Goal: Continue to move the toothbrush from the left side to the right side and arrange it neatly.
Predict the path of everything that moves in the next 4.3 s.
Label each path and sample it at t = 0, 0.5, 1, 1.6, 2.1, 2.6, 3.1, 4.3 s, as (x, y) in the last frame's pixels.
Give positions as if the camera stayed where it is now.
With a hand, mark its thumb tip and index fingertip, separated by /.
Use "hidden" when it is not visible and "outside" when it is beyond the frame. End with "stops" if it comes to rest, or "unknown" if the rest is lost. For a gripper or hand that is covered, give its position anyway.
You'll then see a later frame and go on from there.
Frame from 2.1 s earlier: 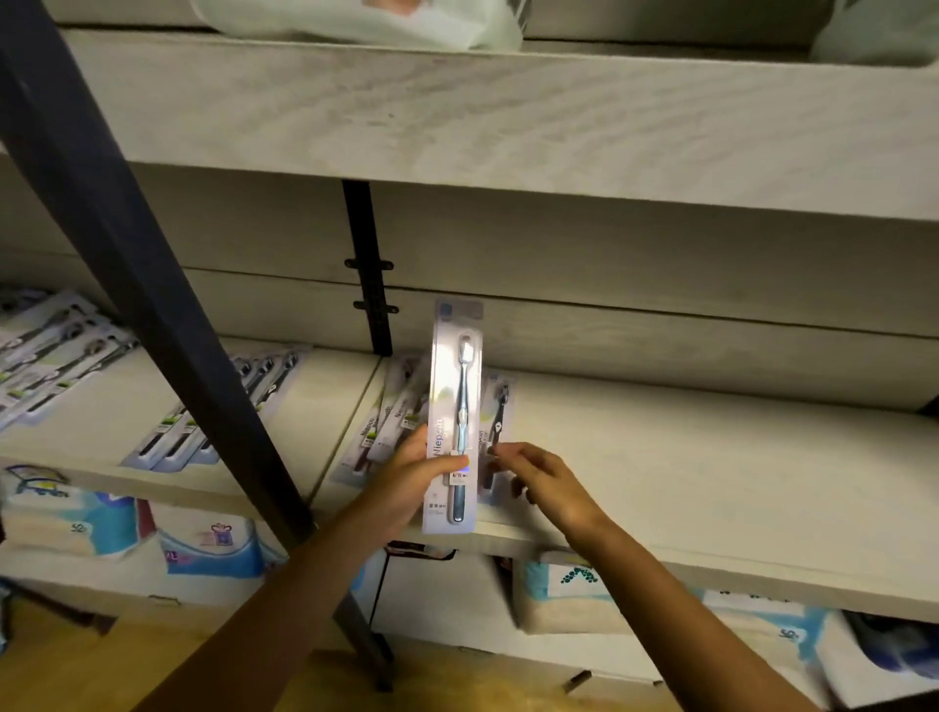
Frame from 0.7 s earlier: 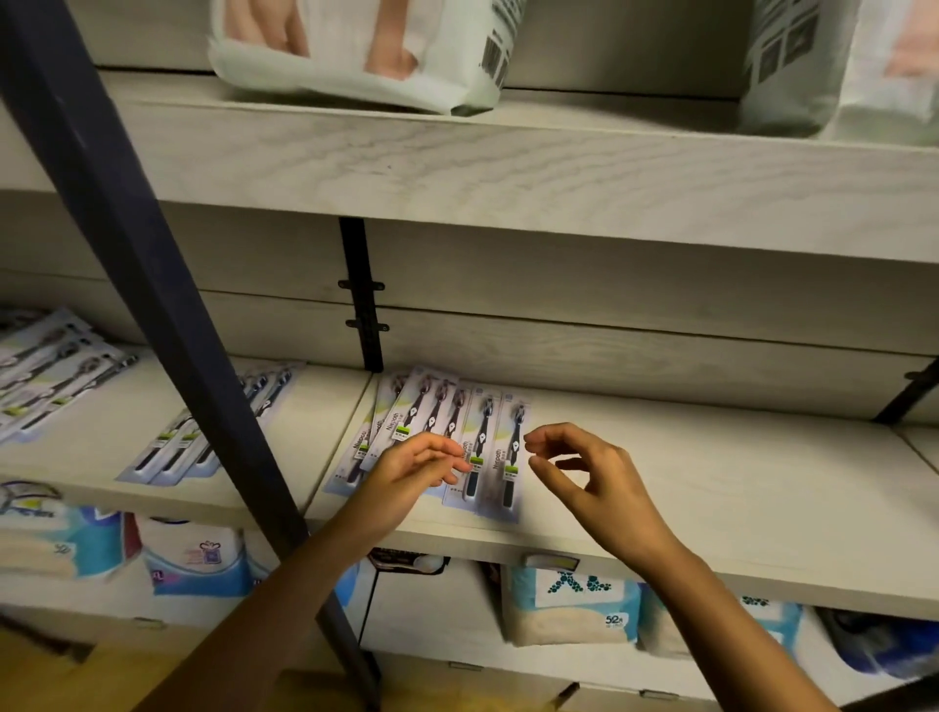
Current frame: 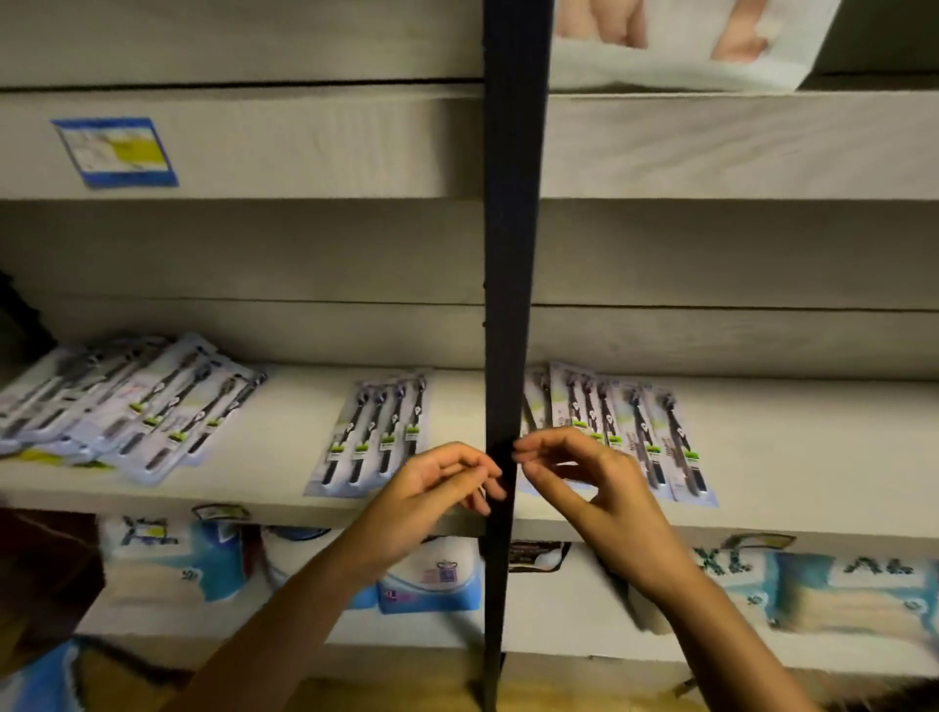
packaged blue toothbrush: (367, 433) (367, 433) (367, 433) (367, 433) (375, 400) (421, 448) (385, 436) (460, 467)
packaged blue toothbrush: (342, 436) (342, 436) (342, 436) (342, 436) (342, 436) (342, 436) (307, 427) (383, 457)
left hand: (482, 470)/(503, 474) (324, 461)/(343, 463) (278, 448)/(271, 453) (338, 448)/(327, 446) (318, 454)/(327, 434) (376, 459)/(345, 435) (318, 467)/(298, 436) (409, 567)/(397, 516)
right hand: (524, 468)/(510, 448) (364, 455)/(346, 437) (282, 423)/(264, 409) (330, 439)/(321, 425) (324, 438)/(336, 422) (380, 457)/(401, 441) (353, 448)/(367, 429) (456, 549)/(457, 501)

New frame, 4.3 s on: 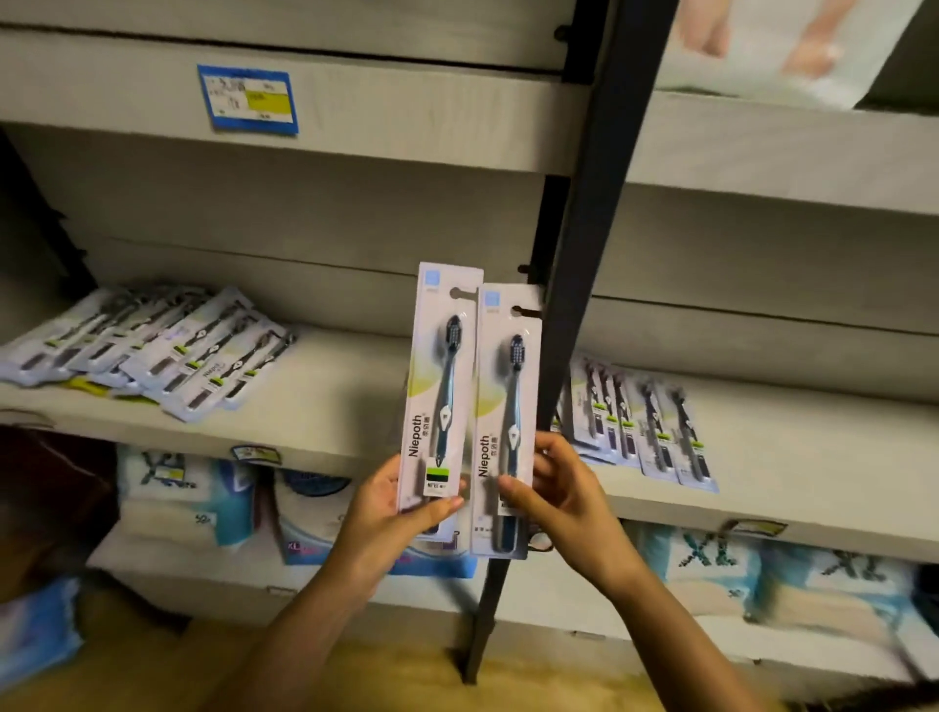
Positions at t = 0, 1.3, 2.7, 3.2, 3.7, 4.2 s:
packaged blue toothbrush: (508, 420) (720, 423) (693, 411) stops
packaged blue toothbrush: (440, 404) (731, 388) (705, 416) (708, 414) (727, 410) (727, 410)
left hand: (453, 504)/(445, 459) (716, 460)/(693, 425) (678, 465)/(663, 451) (675, 464)/(667, 450) (668, 461)/(668, 452) (643, 448)/(645, 449)
right hand: (507, 485)/(506, 447) (726, 429)/(725, 430) (678, 421)/(682, 436) (690, 421)/(692, 420) (723, 421)/(725, 415) (707, 433)/(711, 402)

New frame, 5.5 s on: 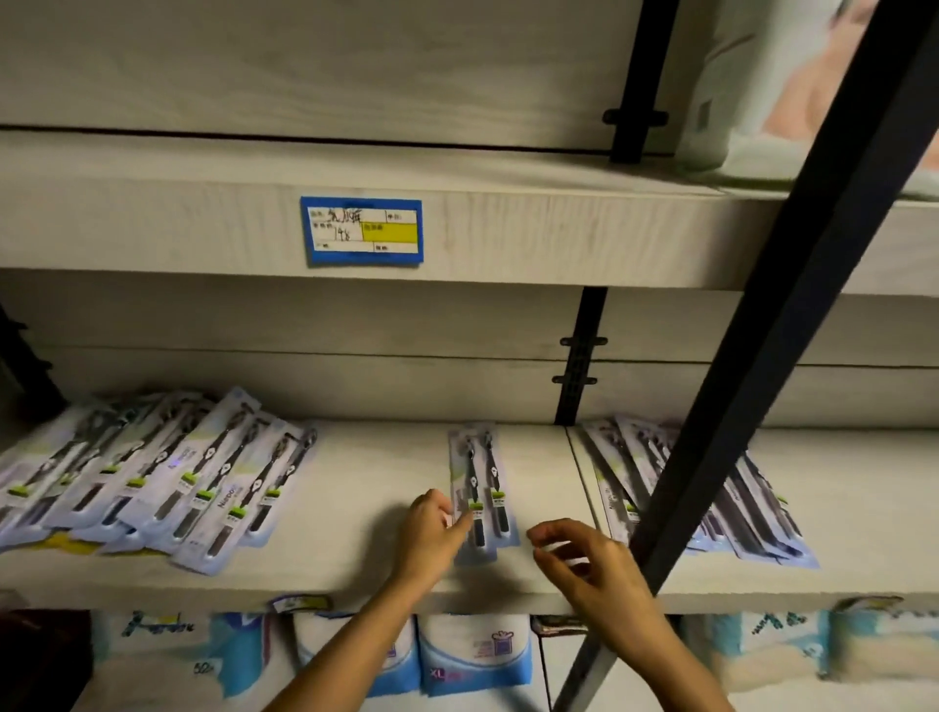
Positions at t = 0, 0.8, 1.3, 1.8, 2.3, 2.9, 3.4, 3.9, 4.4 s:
packaged blue toothbrush: (471, 492) (524, 481) (553, 517) (554, 505) (520, 496) (742, 559) outside outside (797, 504)
packaged blue toothbrush: (497, 486) (497, 486) (497, 486) (468, 492) (414, 470) (569, 518) (819, 550) (854, 492) (798, 480)
left hand: (473, 510)/(455, 516) (506, 547)/(492, 534) (490, 496)/(463, 491) (467, 527)/(444, 499) (426, 591)/(420, 539) (612, 694)/(602, 618) outside/(872, 640) (922, 615)/(897, 559) (863, 575)/(835, 536)
right hand: (531, 549)/(525, 537) (510, 516)/(507, 494) (546, 525)/(557, 496) (544, 514)/(551, 488) (522, 536)/(520, 490) (811, 676)/(770, 590) outside outside (801, 496)/(802, 502)

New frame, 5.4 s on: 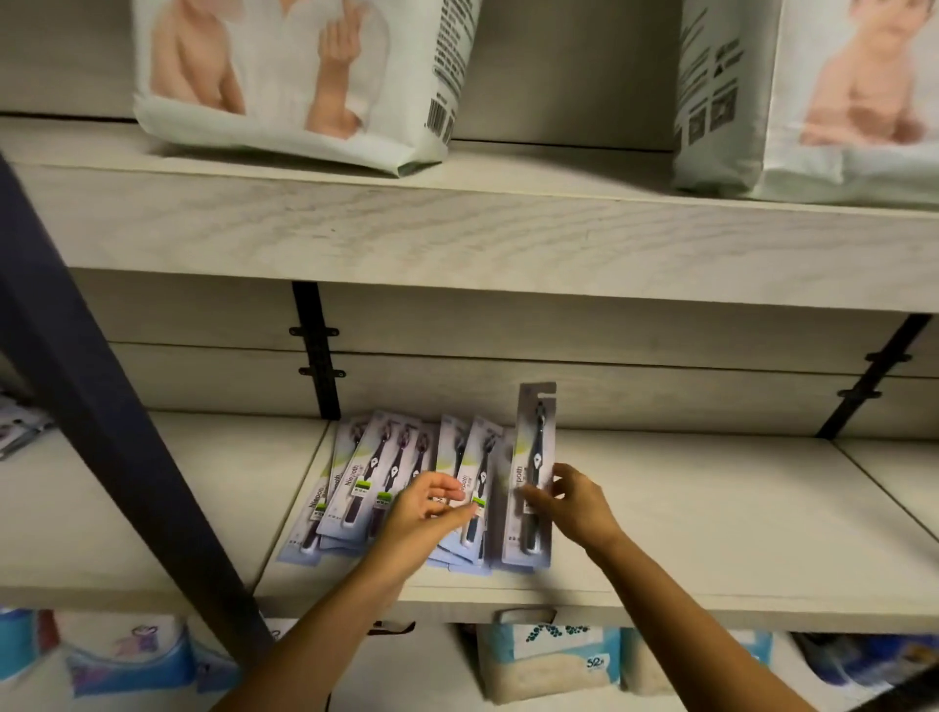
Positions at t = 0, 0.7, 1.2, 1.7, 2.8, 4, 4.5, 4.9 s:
packaged blue toothbrush: (531, 474) (511, 495) (502, 501) (502, 501) hidden hidden hidden hidden
left hand: (474, 508)/(465, 490) (427, 517)/(430, 507) (401, 525)/(406, 515) (101, 557)/(141, 535) outside outside outside outside
right hand: (516, 489)/(535, 485) (501, 495)/(516, 498) (468, 492)/(453, 467) (152, 583)/(163, 521) outside outside outside outside

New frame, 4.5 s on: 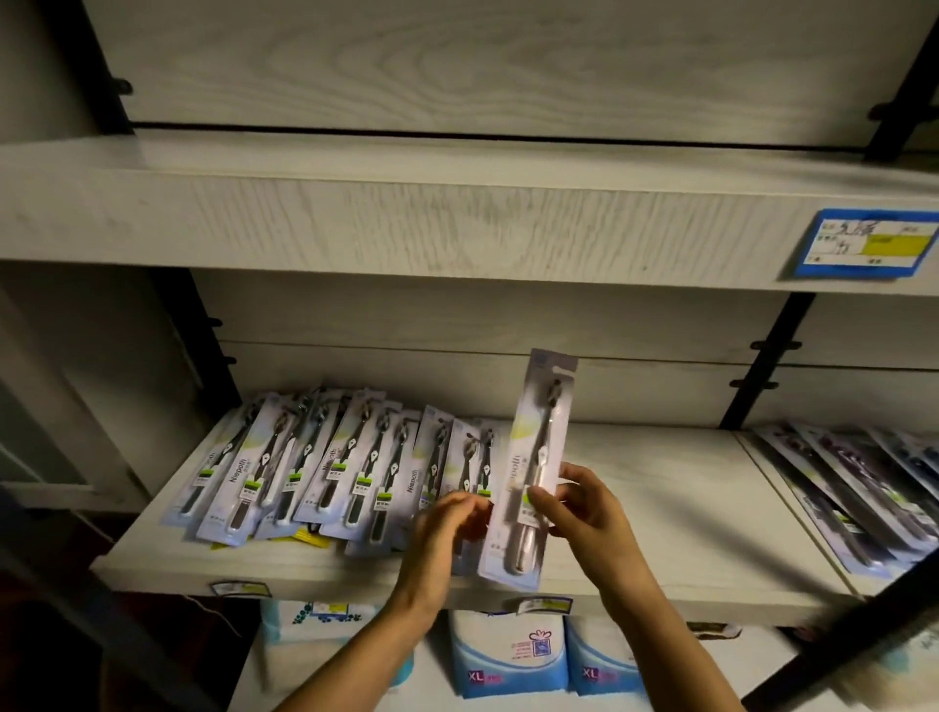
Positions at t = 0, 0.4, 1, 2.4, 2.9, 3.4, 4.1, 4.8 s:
packaged brown toothbrush: (531, 468) (565, 474) (558, 465) outside outside outside outside outside
packaged brown toothbrush: (464, 473) (464, 473) (461, 439) outside outside outside outside outside
left hand: (480, 499)/(494, 507) (477, 497)/(441, 466) (457, 477)/(440, 456) outside outside outside outside outside
right hand: (532, 492)/(538, 473) (570, 500)/(573, 475) (558, 491)/(563, 466) outside outside outside outside outside

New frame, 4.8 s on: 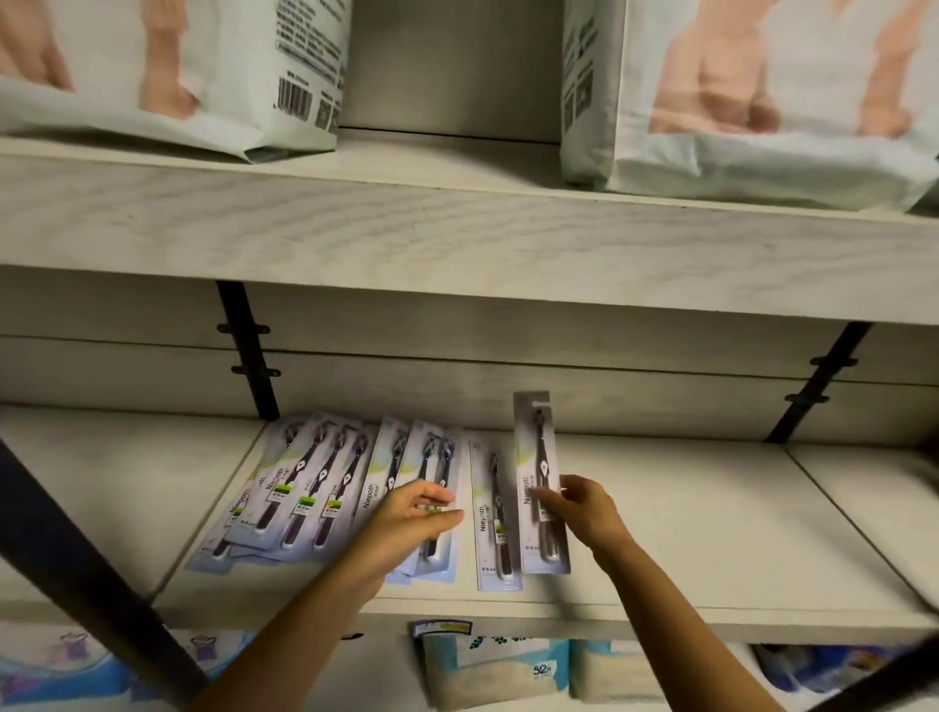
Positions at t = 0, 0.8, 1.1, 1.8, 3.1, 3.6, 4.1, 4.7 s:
packaged brown toothbrush: (540, 482) (514, 520) (514, 520) (514, 520) hidden hidden hidden hidden
left hand: (462, 513)/(458, 500) (412, 510)/(419, 498) (378, 518)/(389, 498) outside outside outside outside outside
right hand: (531, 488)/(538, 494) (518, 474)/(512, 456) (450, 502)/(435, 470) outside outside outside outside outside

